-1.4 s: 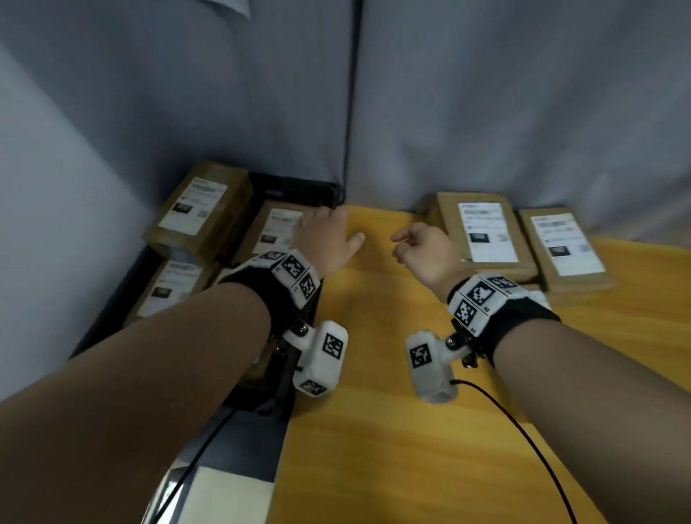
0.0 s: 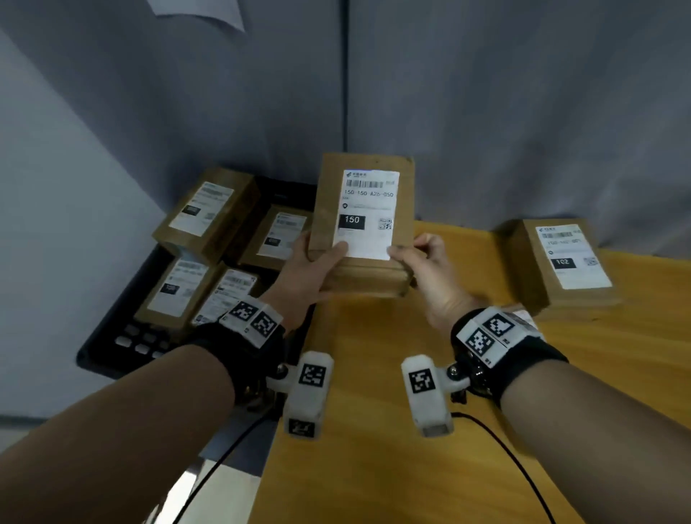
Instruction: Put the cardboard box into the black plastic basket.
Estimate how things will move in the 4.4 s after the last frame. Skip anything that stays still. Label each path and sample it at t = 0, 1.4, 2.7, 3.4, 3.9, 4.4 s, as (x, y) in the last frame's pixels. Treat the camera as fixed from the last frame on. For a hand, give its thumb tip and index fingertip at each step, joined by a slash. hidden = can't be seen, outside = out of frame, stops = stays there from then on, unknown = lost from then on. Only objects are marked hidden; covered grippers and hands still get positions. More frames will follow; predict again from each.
large cardboard box labeled 150: (364, 223) (266, 214) stops
narrow cardboard box labeled 150: (523, 318) (523, 318) (507, 366) (303, 283) (263, 327) (269, 329)
left hand: (345, 245)/(321, 232) (261, 234)/(259, 225) (467, 363)/(436, 347) (280, 317)/(277, 306) (246, 326)/(242, 334) (260, 308)/(262, 312)
right hand: (390, 248)/(409, 244) (337, 262)/(330, 260) (506, 398)/(525, 383) (360, 317)/(368, 312) (325, 306)/(330, 311) (340, 319)/(341, 320)

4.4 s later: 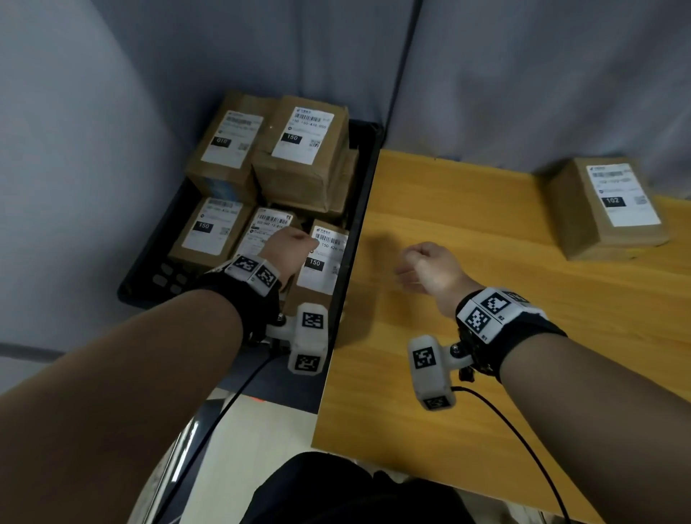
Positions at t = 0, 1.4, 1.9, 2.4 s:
cardboard box labeled 102: (608, 207) (590, 207) (562, 186) (346, 206)
left hand: (318, 241)/(318, 246) (611, 212)/(566, 227) (572, 180)/(523, 186) (318, 200)/(299, 205)
right hand: (404, 251)/(400, 254) (639, 218)/(633, 218) (634, 196)/(609, 208) (436, 201)/(429, 210)

